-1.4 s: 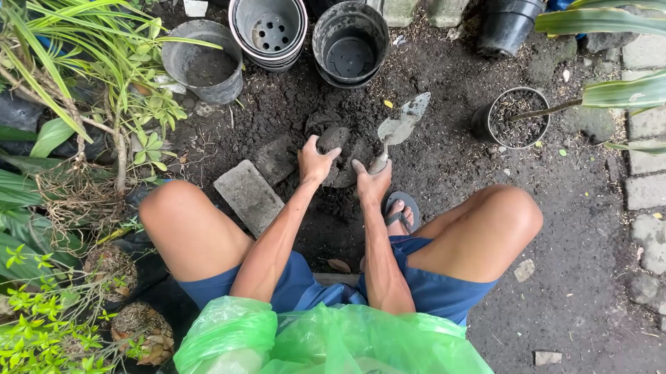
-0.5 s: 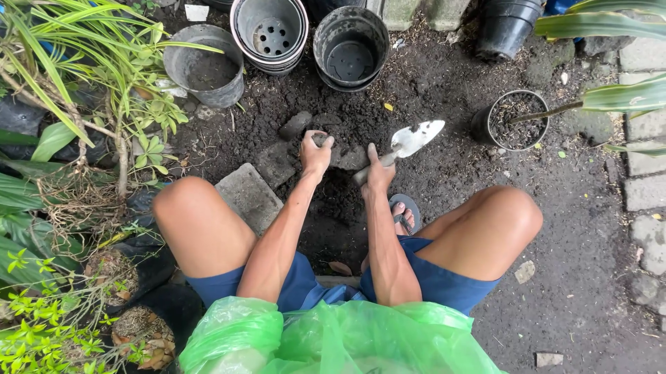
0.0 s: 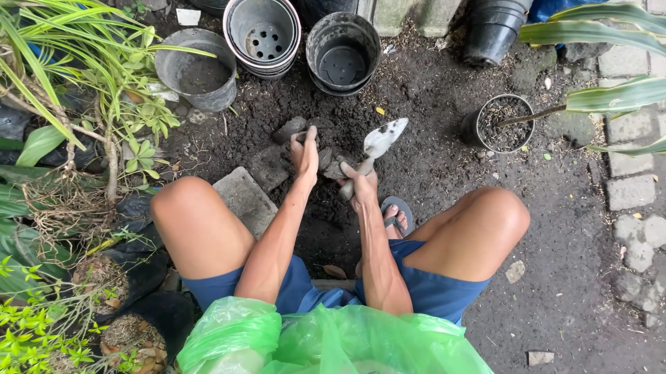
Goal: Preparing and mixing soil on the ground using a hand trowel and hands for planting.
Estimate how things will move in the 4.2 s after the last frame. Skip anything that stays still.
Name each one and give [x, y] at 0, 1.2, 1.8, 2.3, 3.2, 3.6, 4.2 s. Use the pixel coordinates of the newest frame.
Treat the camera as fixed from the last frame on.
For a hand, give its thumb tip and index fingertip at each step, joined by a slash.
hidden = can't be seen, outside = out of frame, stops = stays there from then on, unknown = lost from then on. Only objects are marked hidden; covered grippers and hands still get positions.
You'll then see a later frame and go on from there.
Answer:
metal hand trowel: [373, 152] [389, 133] [381, 133] [386, 129] [378, 131] [372, 138] [369, 137]
flat gray soil clod: [336, 168] [334, 152] [325, 148] [326, 147] [338, 149] hidden hidden
left hand: [313, 127]/[310, 135] [330, 146]/[325, 144] [337, 142]/[322, 143] [331, 144]/[320, 143] [332, 135]/[330, 144] [344, 148]/[338, 150] [335, 138]/[335, 145]
right hand: [343, 163]/[354, 164] [364, 152]/[378, 154] [354, 155]/[372, 154] [354, 151]/[372, 153] [357, 155]/[366, 155] [352, 160]/[362, 160] [345, 155]/[354, 161]

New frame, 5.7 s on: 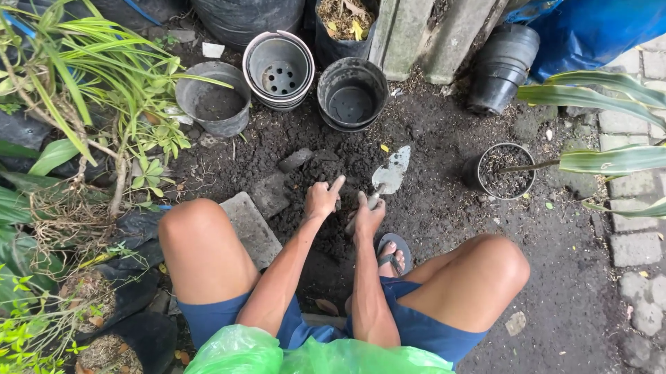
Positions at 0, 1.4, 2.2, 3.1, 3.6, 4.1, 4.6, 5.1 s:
metal hand trowel: [384, 183] [358, 177] [366, 172] [342, 174] [348, 176] [355, 173] [370, 168] [366, 172]
rounded dark soil clod: [295, 160] [339, 172] [324, 170] [325, 175] [332, 184] [329, 184] [338, 187] [335, 185]
left hand: [343, 179]/[337, 201] [335, 183]/[333, 177] [332, 174]/[327, 174] [323, 167]/[318, 172] [324, 165]/[310, 169] [327, 177]/[328, 181] [341, 178]/[335, 181] [339, 181]/[337, 184]
right hand: [363, 193]/[369, 201] [338, 186]/[342, 194] [346, 183]/[351, 192] [332, 197]/[335, 206] [340, 199]/[344, 193] [344, 189]/[347, 191] [347, 180]/[357, 182] [350, 185]/[353, 193]

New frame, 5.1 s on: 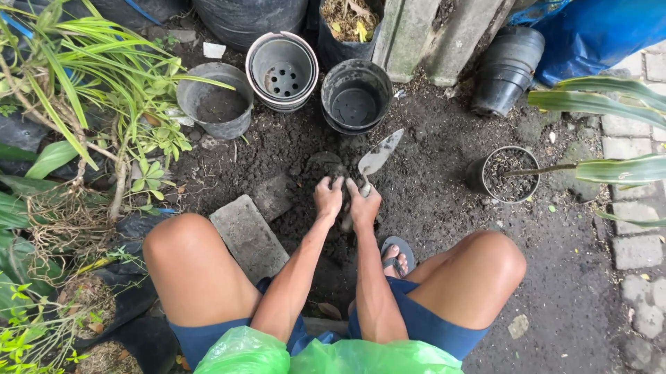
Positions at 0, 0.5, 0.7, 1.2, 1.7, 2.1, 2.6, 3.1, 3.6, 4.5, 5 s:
metal hand trowel: [368, 167] [375, 167] [373, 165] [367, 168] [368, 168] [382, 171] [370, 183] [355, 188] [358, 190] [379, 177] [384, 186]
left hand: [341, 177]/[338, 180] [336, 174]/[334, 175] [335, 169]/[334, 188] [347, 176]/[345, 186] [345, 174]/[339, 170] [336, 174]/[337, 190] [336, 189]/[331, 187] [331, 213]/[329, 198] [327, 203]/[325, 192] [318, 175]/[330, 202] [346, 190]/[338, 185]
right hand: [352, 181]/[356, 189] [357, 182]/[360, 190] [360, 183]/[360, 192] [355, 192]/[355, 192] [358, 192]/[356, 186] [361, 185]/[366, 194] [353, 201]/[369, 197] [337, 217]/[355, 204] [346, 211]/[354, 208] [358, 200]/[365, 193] [360, 205]/[372, 198]

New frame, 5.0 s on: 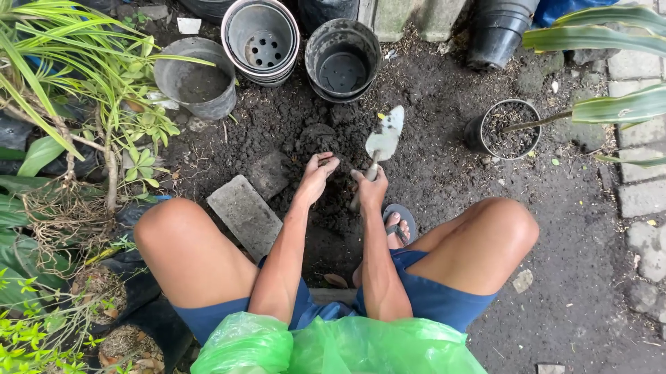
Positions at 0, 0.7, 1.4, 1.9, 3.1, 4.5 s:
metal hand trowel: [379, 152] [354, 144] [354, 144] [354, 144] [354, 144] [358, 153]
potted plant with long striped leaves: [507, 129] [507, 129] [507, 129] [481, 127] [210, 171] [210, 193]
left hand: [340, 159]/[332, 155] [329, 153]/[323, 149] [456, 129]/[451, 105] [452, 125]/[448, 128] [197, 204]/[194, 203] [194, 164]/[196, 150]
right hand: [356, 173]/[369, 165] [364, 174]/[367, 170] [513, 133]/[510, 146] [493, 146]/[483, 156] [266, 130]/[266, 146] [356, 156]/[355, 161]

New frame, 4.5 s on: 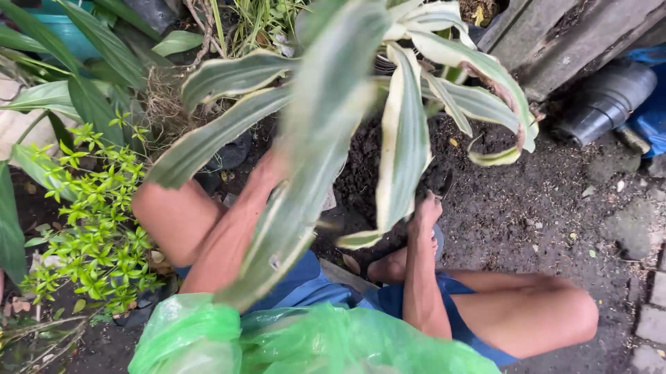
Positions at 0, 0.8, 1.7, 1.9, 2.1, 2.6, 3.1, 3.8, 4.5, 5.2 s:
metal hand trowel: [437, 187] [386, 158] [379, 168] [377, 170] [375, 172] [355, 190] [361, 187] [369, 202] [367, 149] [348, 148]
left hand: [307, 133]/[308, 124] [314, 122]/[319, 122] [314, 121]/[320, 121] [314, 124]/[320, 123] [315, 127]/[322, 126] [317, 124]/[323, 123] [312, 122]/[316, 121] [317, 127]/[320, 126] [314, 125]/[319, 125] [314, 122]/[318, 120]
right hand: [429, 191]/[424, 195] [389, 171]/[390, 161] [386, 182]/[382, 181] [380, 179]/[378, 183] [407, 200]/[406, 190] [388, 207]/[384, 193] [382, 221]/[372, 204] [380, 218]/[387, 223] [403, 172]/[408, 171] [361, 154]/[364, 166]

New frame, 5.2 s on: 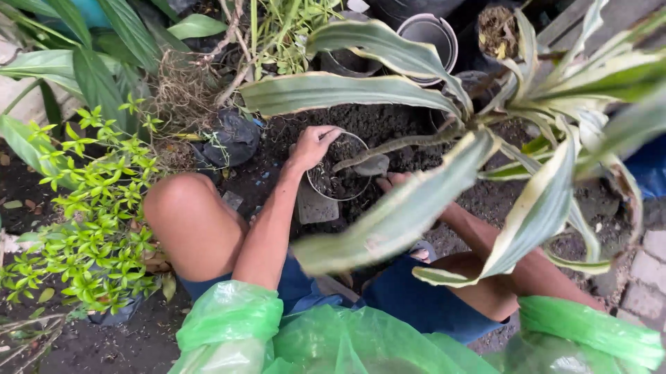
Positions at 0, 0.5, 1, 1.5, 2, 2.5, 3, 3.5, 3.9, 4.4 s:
metal hand trowel: [377, 168] [401, 211] [400, 201] [391, 223] [380, 225] [360, 223] [371, 225] [416, 235] [473, 194] [450, 202]
potted plant with long striped leaves: [339, 164] [345, 165] [345, 160] [355, 167] [357, 174] stops
left hand: [338, 133]/[341, 131] [341, 136]/[344, 134] [321, 145]/[322, 136] [336, 169]/[327, 150] [355, 142]/[362, 139] [348, 144]/[358, 142] [349, 146]/[356, 144] [347, 147]/[354, 144] [348, 146]/[352, 143] [348, 165]/[340, 153]
right hand: [380, 173]/[381, 186] [392, 188]/[391, 204] [413, 238]/[411, 241] [394, 240]/[396, 252] [380, 245]/[383, 239] [354, 223]/[348, 241] [369, 224]/[359, 242] [415, 250]/[409, 266] [452, 206]/[467, 202] [392, 175]/[386, 176]

